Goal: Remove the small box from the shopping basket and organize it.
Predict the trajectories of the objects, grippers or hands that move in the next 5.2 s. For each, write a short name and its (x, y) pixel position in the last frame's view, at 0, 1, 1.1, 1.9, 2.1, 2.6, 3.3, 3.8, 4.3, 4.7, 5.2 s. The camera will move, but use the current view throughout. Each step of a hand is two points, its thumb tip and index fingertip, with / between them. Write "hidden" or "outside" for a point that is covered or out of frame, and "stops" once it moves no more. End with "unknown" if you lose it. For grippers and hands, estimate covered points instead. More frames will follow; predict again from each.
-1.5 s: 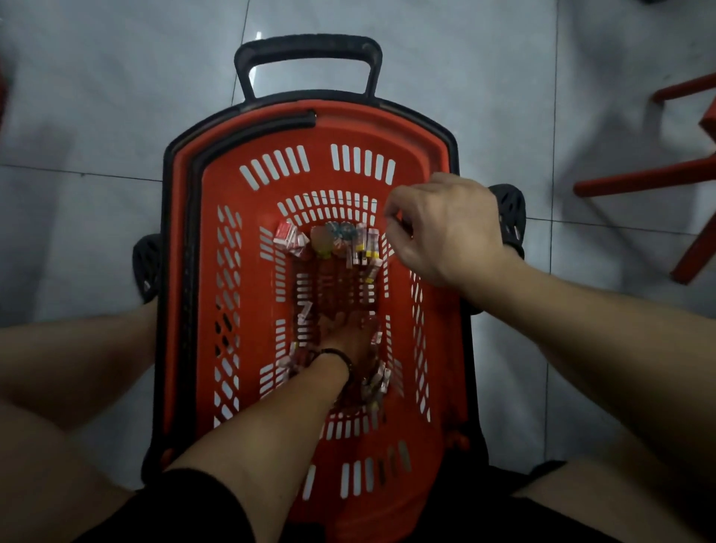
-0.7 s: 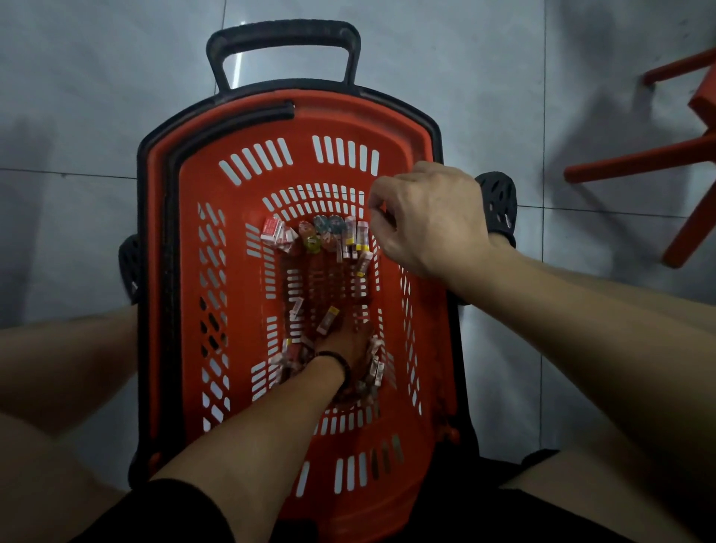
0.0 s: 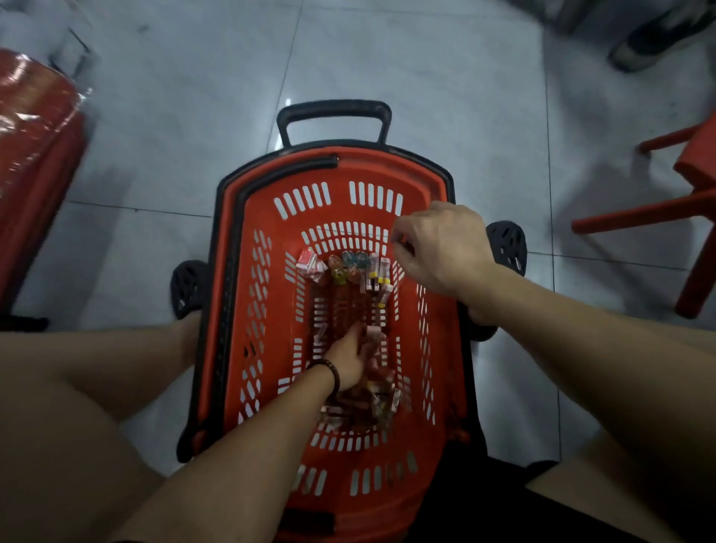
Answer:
small red and white box: (373, 339) (272, 274) (282, 271) (296, 178) (290, 187) (290, 200) (303, 267) (307, 287) stops
small red and white box: hidden (247, 227) (241, 224) (294, 183) (281, 189) (250, 203) (212, 220) (208, 220) (218, 220) (239, 230) (314, 256)
left hand: (373, 338)/(374, 330) (264, 235)/(270, 211) (262, 232)/(273, 211) (311, 195)/(326, 184) (318, 214)/(330, 183) (304, 235)/(321, 223) (218, 219)/(233, 214) (220, 221)/(233, 216) (234, 222)/(245, 216) (235, 230)/(263, 211) (247, 228)/(239, 238)
right hand: (391, 233)/(398, 235) (289, 272)/(291, 274) (302, 259)/(292, 262) (317, 179)/(312, 174) (305, 185)/(311, 182) (304, 204)/(297, 183) (325, 282)/(323, 278) (304, 287)/(316, 288) (326, 290)/(320, 290) (276, 223)/(269, 238) (331, 262)/(322, 259)

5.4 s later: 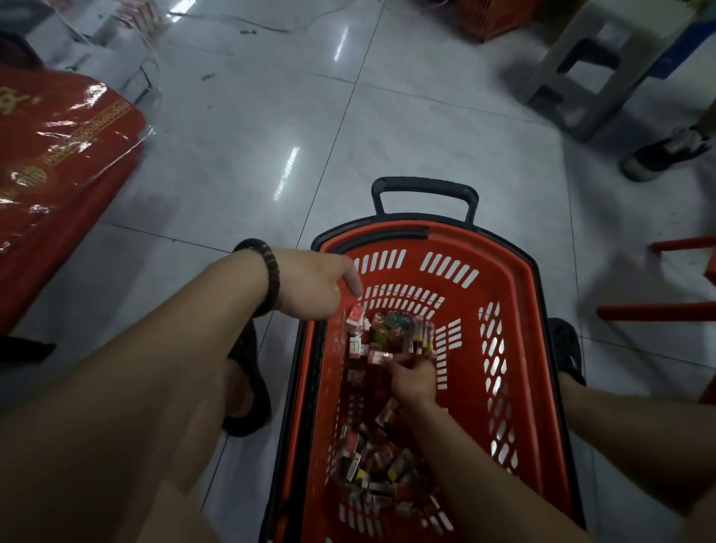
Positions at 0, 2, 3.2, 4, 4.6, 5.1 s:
small red and white box: (379, 358) (357, 345) stops
small red and white box: hidden hidden hidden (486, 319) (444, 302) (451, 307)
left hand: (337, 301)/(363, 291) (338, 317)/(349, 298) (318, 360)/(349, 317) (485, 428)/(495, 403) (444, 298)/(464, 302) (408, 275)/(426, 281)
right hand: (385, 359)/(389, 359) (365, 387)/(377, 363) (383, 452)/(394, 458) (507, 295)/(472, 320) (443, 325)/(446, 289) (452, 310)/(456, 292)

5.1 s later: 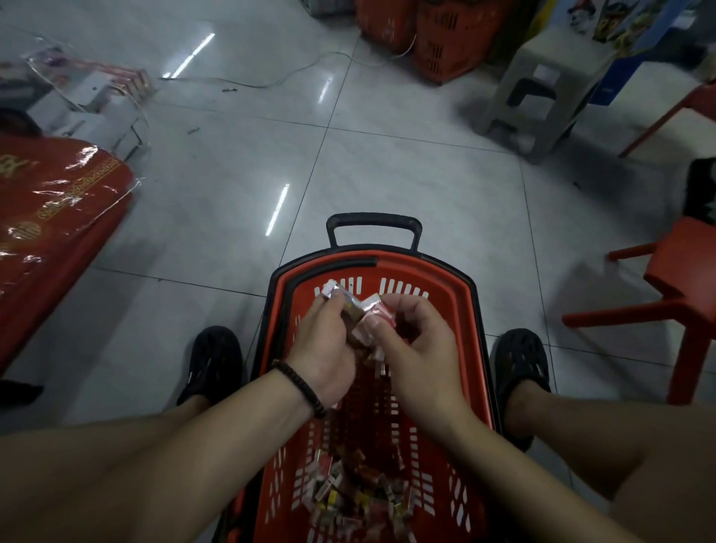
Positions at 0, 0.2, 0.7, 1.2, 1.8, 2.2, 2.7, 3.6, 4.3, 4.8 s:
small red and white box: (375, 317) (378, 314) (362, 327) (380, 320) (365, 311) (377, 310) (375, 326) (335, 388) (326, 392) (326, 392)
slim gray and yellow box: hidden hidden (349, 354) (340, 312) (335, 306) (345, 293) (329, 310) (305, 336) (376, 323) (398, 331)
slim gray and yellow box: hidden hidden hidden hidden hidden hidden hidden (289, 323) (349, 331) hidden
left hand: (344, 293)/(362, 297) (355, 305)/(362, 315) (357, 305)/(374, 312) (356, 307)/(367, 306) (349, 302)/(357, 294) (353, 295)/(364, 295) (335, 306)/(338, 308) (302, 331)/(303, 333) (363, 302)/(376, 316) (409, 324)/(411, 325)
right hand: (376, 319)/(379, 304) (383, 305)/(372, 301) (377, 311)/(370, 313) (378, 311)/(385, 286) (363, 311)/(357, 292) (374, 308)/(369, 290) (367, 332)/(367, 317) (335, 372)/(327, 376) (389, 307)/(386, 314) (429, 298)/(426, 295)

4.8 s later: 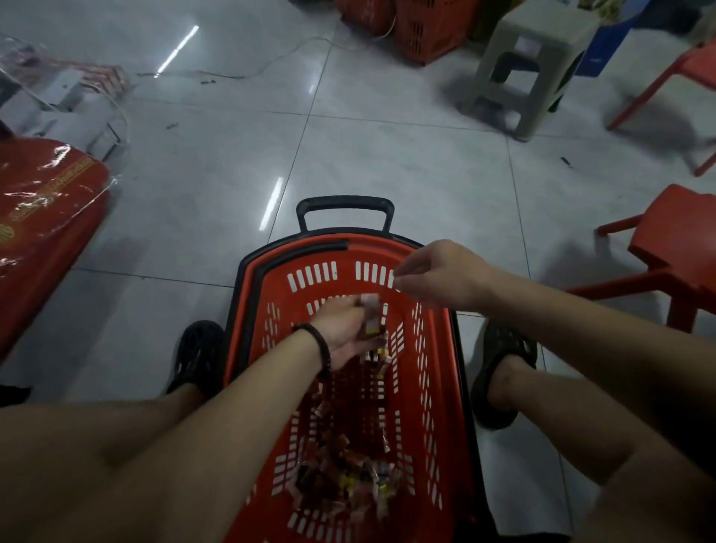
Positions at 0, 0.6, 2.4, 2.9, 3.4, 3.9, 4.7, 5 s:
slim gray and yellow box: (370, 315) hidden (377, 349) (377, 349) (377, 349) hidden hidden hidden
bunch of small red and white boxes: hidden hidden hidden hidden hidden (380, 387) (314, 338) (312, 342)
bunch of slim gray and yellow boxes: hidden hidden hidden hidden hidden (349, 440) (294, 391) (301, 393)
left hand: (380, 307)/(385, 308) (378, 325)/(377, 329) unknown
right hand: (396, 278)/(395, 276) (404, 306)/(408, 296) (381, 331)/(397, 338) (388, 334)/(402, 342) (393, 350)/(405, 355) (371, 367)/(373, 354) (324, 333)/(313, 327) (318, 347)/(309, 355)

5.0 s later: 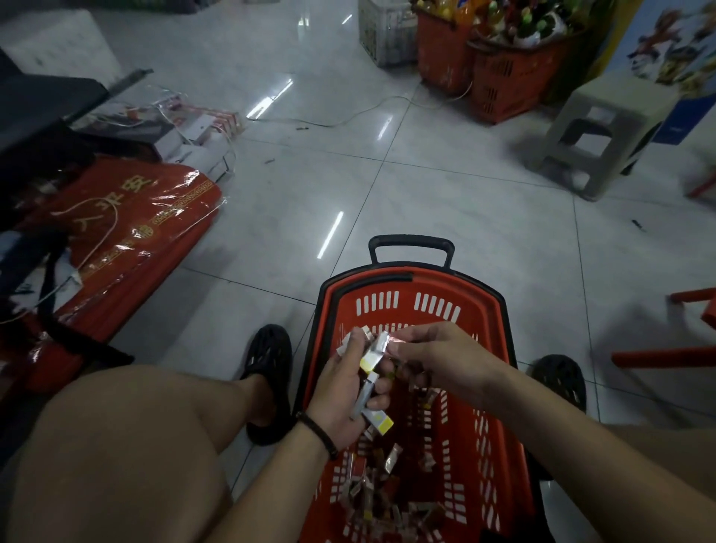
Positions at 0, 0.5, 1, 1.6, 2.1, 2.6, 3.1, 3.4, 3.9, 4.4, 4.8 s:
bunch of small red and white boxes: (386, 344) (395, 351) (396, 369) (388, 351) (384, 352) (386, 358) (405, 330) (389, 381) (366, 392) stops
bunch of slim gray and yellow boxes: (371, 384) (377, 384) (385, 395) (387, 405) (382, 408) (374, 415) (345, 355) (310, 309) (325, 294) (347, 275) (377, 266)
left hand: (363, 326)/(391, 343) (342, 327)/(390, 343) (381, 329)/(399, 342) (387, 336)/(412, 349) (371, 337)/(401, 355) (363, 340)/(387, 346) (357, 315)/(362, 327) (332, 286)/(334, 301) (347, 269)/(351, 286) (362, 245)/(368, 250) (395, 264)/(392, 237)
right hand: (392, 348)/(383, 354) (402, 354)/(395, 366) (395, 365)/(395, 367) (399, 340)/(409, 338) (392, 343)/(388, 347) (387, 355)/(390, 362) (406, 321)/(403, 330) (387, 375)/(396, 379) (355, 380)/(358, 391) (395, 323)/(380, 332) (389, 302)/(392, 313)

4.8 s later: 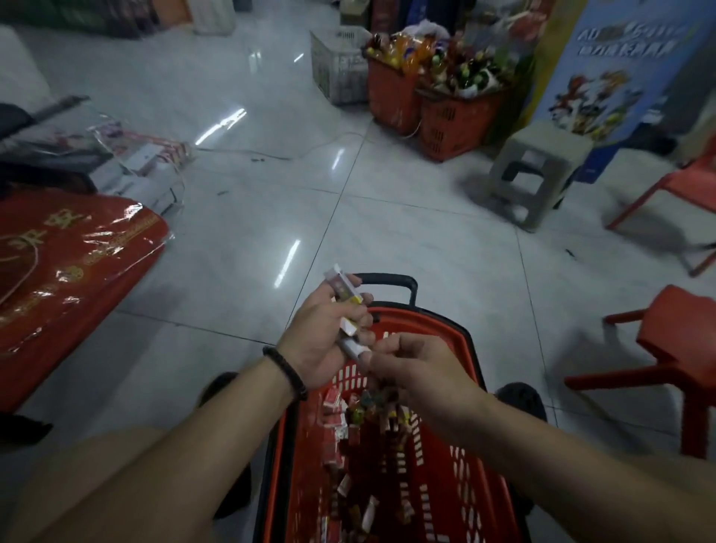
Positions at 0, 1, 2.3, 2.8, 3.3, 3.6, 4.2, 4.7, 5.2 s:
bunch of slim gray and yellow boxes: (349, 317) (420, 309) (423, 292) (419, 308) (428, 393) (418, 376) (426, 384) (420, 395) (420, 395)
left hand: (368, 313)/(364, 285) (366, 280)/(384, 288) (368, 288)/(385, 297) (388, 297)/(405, 317) (406, 381)/(389, 395) (410, 381)/(407, 392) (397, 384)/(408, 396) (388, 535)/(379, 498) outside/(409, 519)
right hand: (365, 357)/(368, 367) (380, 324)/(368, 329) (400, 301)/(403, 301) (405, 303)/(399, 333) (447, 333)/(447, 341) (445, 353)/(449, 344) (445, 361)/(452, 357) (437, 395)/(450, 405) (435, 396)/(443, 403)

